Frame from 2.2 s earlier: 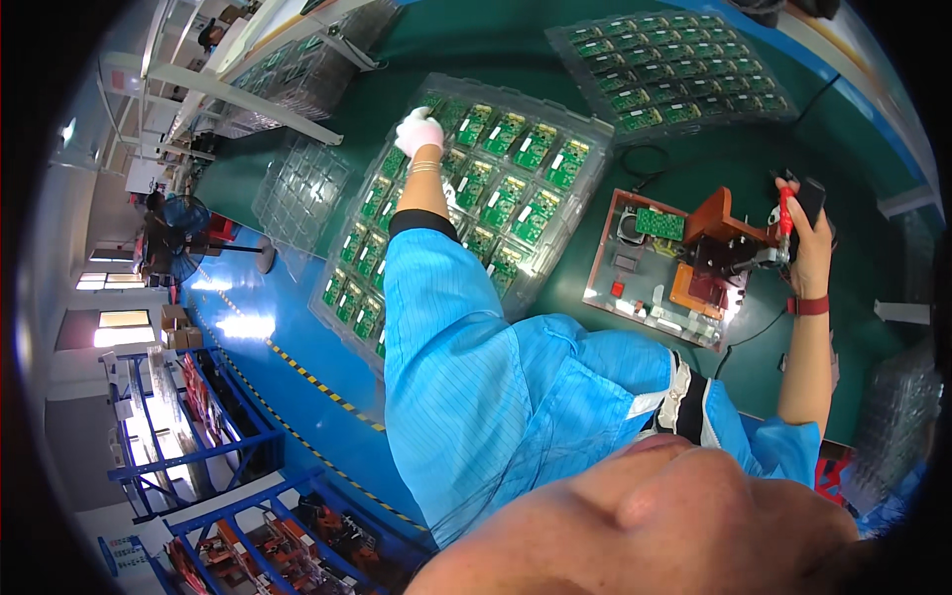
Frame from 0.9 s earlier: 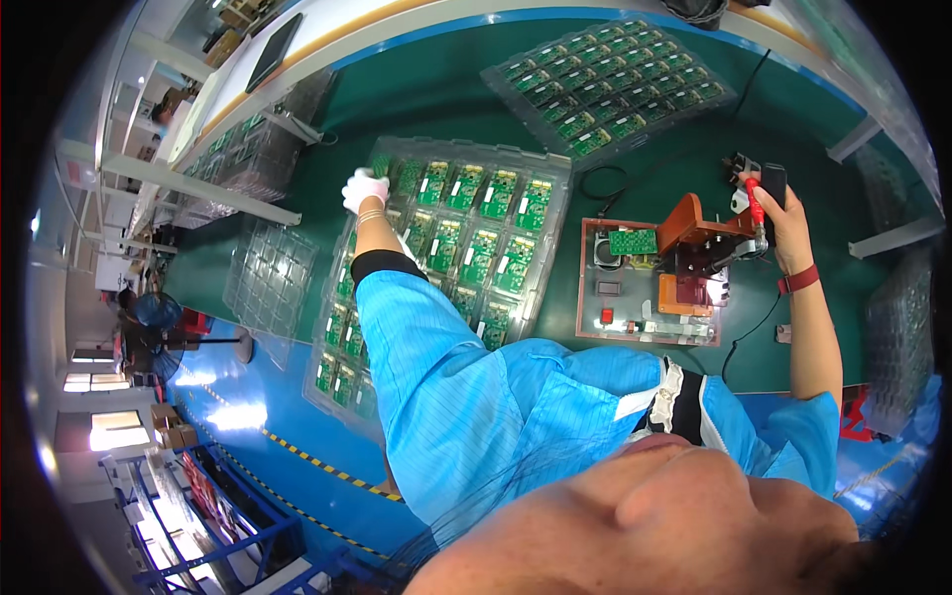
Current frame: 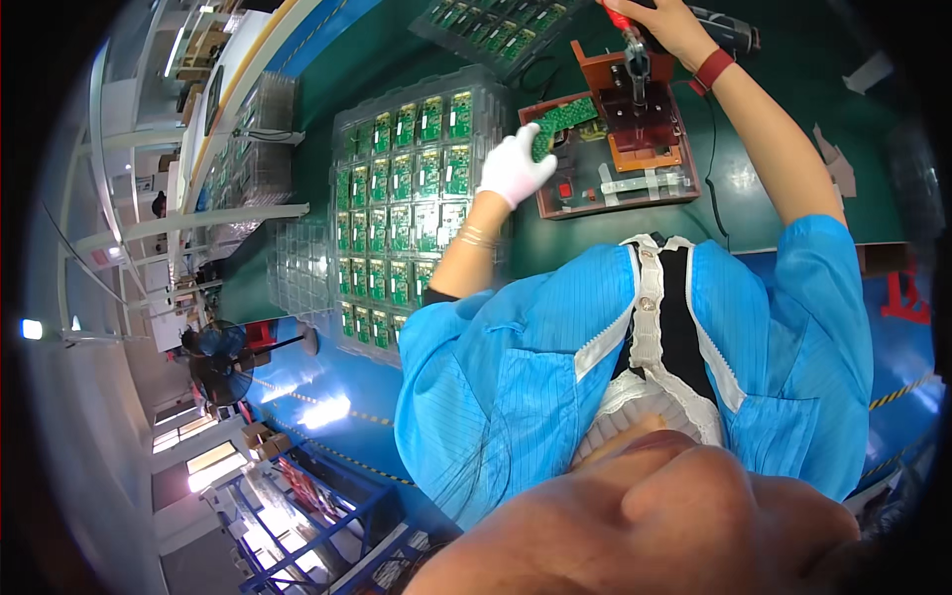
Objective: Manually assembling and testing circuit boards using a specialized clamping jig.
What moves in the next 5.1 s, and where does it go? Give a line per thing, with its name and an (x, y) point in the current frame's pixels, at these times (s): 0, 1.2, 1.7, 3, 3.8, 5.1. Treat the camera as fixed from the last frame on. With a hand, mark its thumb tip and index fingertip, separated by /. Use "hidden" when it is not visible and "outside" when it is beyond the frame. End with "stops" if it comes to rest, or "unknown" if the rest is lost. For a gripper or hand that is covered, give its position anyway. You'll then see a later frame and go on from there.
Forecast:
green circuit board: (543, 141) (588, 172) (609, 150) hidden hidden (662, 151)
red toggle clamp handle: (617, 16) (602, 16) (594, 20) (598, 25) (579, 27) (604, 16)
left hand: (550, 161)/(534, 130) (570, 157)/(586, 148) (580, 171)/(587, 144) (635, 171)/(644, 152) (631, 167)/(640, 157) (638, 178)/(631, 157)

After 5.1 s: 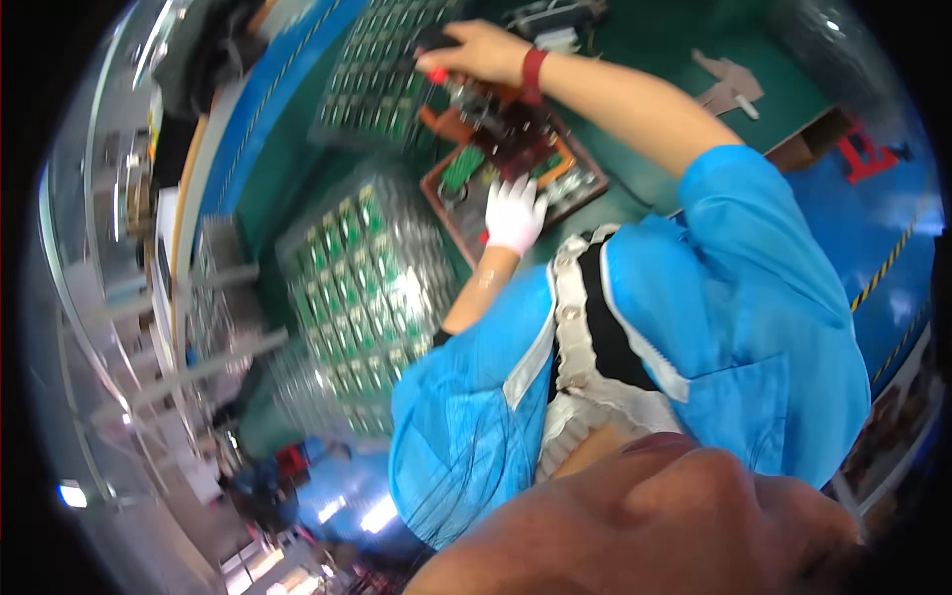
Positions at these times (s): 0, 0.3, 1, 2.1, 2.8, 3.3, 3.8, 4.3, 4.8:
green circuit board: (543, 168) (578, 155) (536, 173) (524, 184) (524, 184) hidden hidden hidden hidden
black wired handheld controller: (436, 42) hidden hidden hidden hidden (533, 171) (609, 140) (605, 167) (601, 167)
red toggle clamp handle: (437, 73) (481, 38) (443, 76) (432, 85) (458, 63) (504, 138) (515, 151) stops
left hand: (543, 199)/(530, 183) (579, 188)/(562, 161) (550, 196)/(534, 181) (524, 218)/(518, 200) (533, 205)/(526, 187) (484, 229)/(475, 215) (480, 235)/(450, 226) (478, 233)/(455, 226) (479, 233)/(458, 226)
right hand: (425, 66)/(431, 63) (498, 49)/(499, 53) (439, 78)/(445, 82) (418, 84)/(424, 91) (446, 57)/(446, 61) (536, 164)/(505, 158) (599, 156)/(595, 140) (603, 182)/(591, 156) (599, 181)/(590, 156)

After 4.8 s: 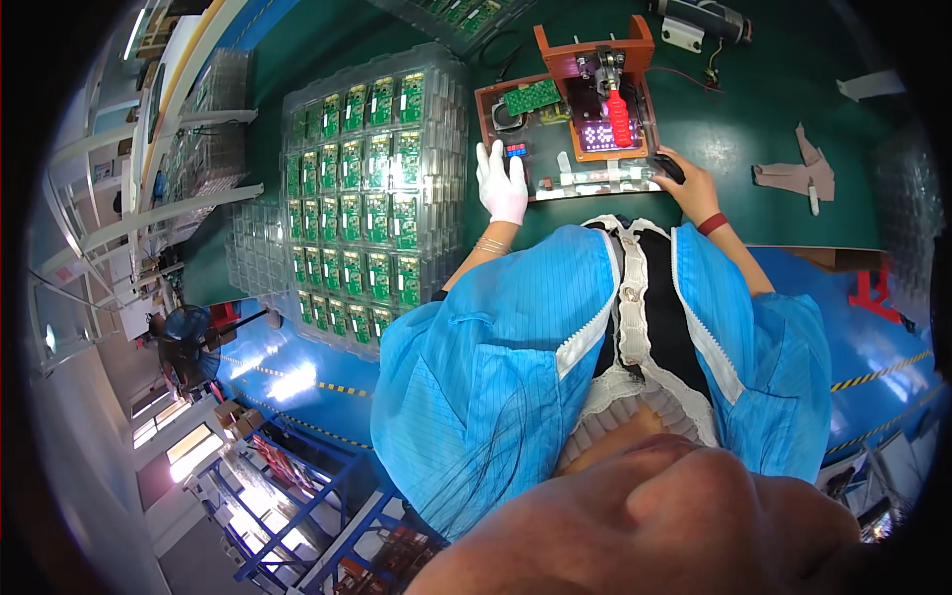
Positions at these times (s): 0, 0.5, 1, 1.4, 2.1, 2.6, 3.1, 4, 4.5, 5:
black wired handheld controller: (668, 168) (692, 153) (691, 156) stops
right hand: (659, 179)/(663, 152) (684, 153)/(681, 149) (689, 157)/(683, 155) stops

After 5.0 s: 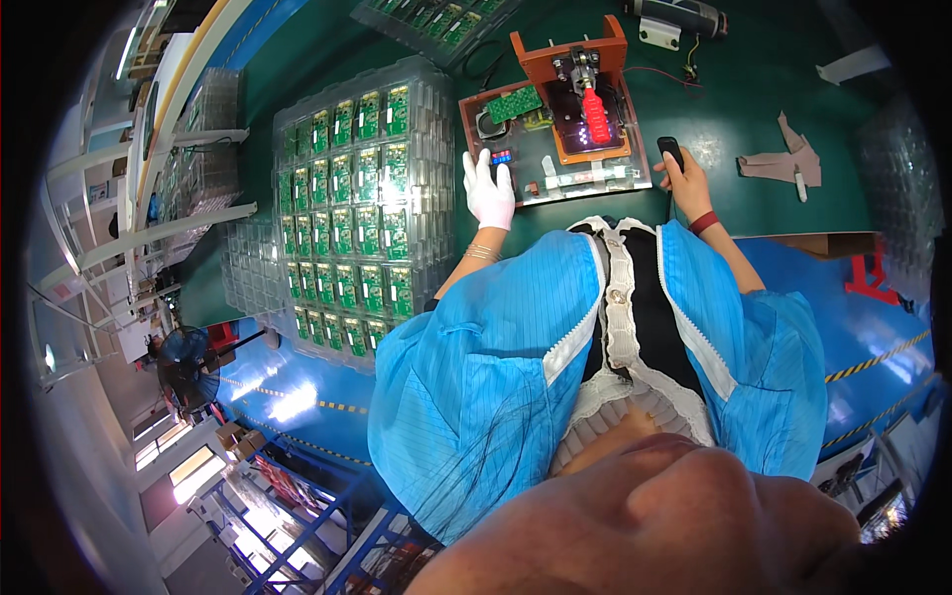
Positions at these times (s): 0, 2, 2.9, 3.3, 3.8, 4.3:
black wired handheld controller: (671, 158) (672, 204) (666, 205) (667, 167) (655, 178) (677, 168)
right hand: (667, 158)/(663, 156) (670, 190)/(662, 191) (667, 191)/(658, 188) (658, 175)/(660, 163) (650, 191)/(647, 167) (678, 166)/(673, 150)

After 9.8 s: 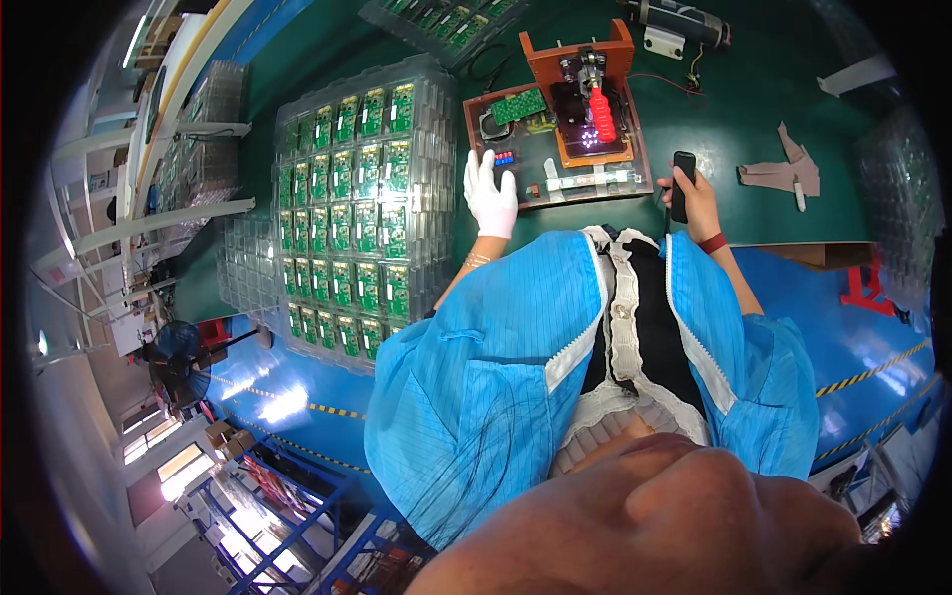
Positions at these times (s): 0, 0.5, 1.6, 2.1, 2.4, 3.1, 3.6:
black wired handheld controller: (683, 184) (634, 199) hidden hidden hidden hidden hidden
left hand: (509, 176)/(492, 155) (556, 187)/(552, 160) (557, 190)/(556, 173) stops
right hand: (675, 176)/(672, 167) (631, 206)/(629, 185) (613, 207)/(614, 188) (614, 210)/(615, 190) unknown

